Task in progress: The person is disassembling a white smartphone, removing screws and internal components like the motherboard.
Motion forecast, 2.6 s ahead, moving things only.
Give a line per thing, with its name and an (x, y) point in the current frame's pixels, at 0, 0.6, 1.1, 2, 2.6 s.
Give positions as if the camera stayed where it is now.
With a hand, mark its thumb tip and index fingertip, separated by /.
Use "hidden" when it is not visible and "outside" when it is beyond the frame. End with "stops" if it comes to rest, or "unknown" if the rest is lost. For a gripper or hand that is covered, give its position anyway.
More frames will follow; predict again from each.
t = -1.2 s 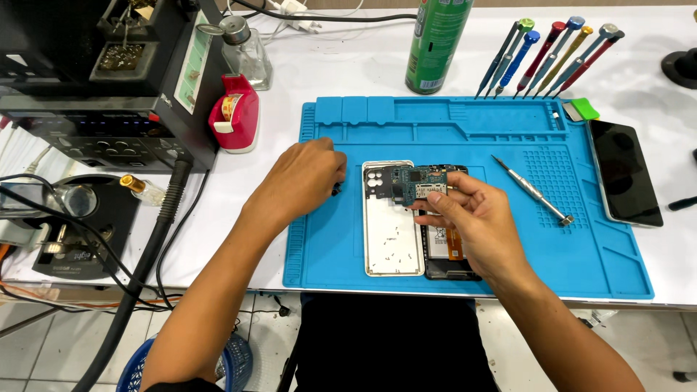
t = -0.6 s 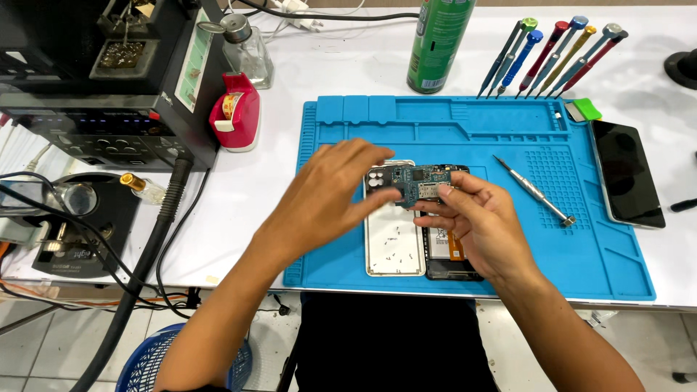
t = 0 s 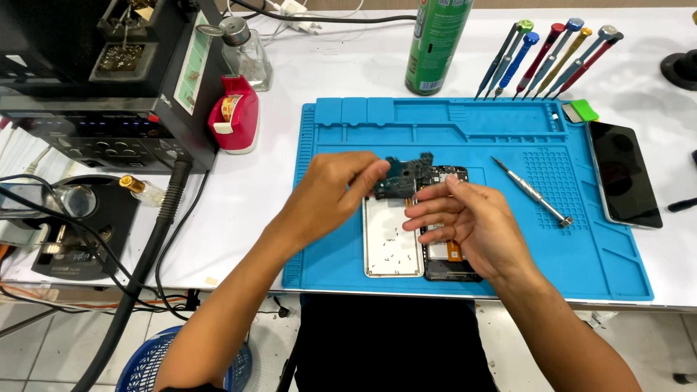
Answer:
blue-green phone motherboard: (404, 177) (356, 144) stops
left hand: (385, 166)/(383, 181) (341, 130)/(343, 130) (364, 167)/(358, 153) (451, 291)/(444, 256) (432, 198)/(423, 182)
right hand: (455, 177)/(418, 195) (463, 178)/(445, 168) (595, 175)/(534, 187) (499, 237)/(492, 236) (465, 281)/(483, 241)

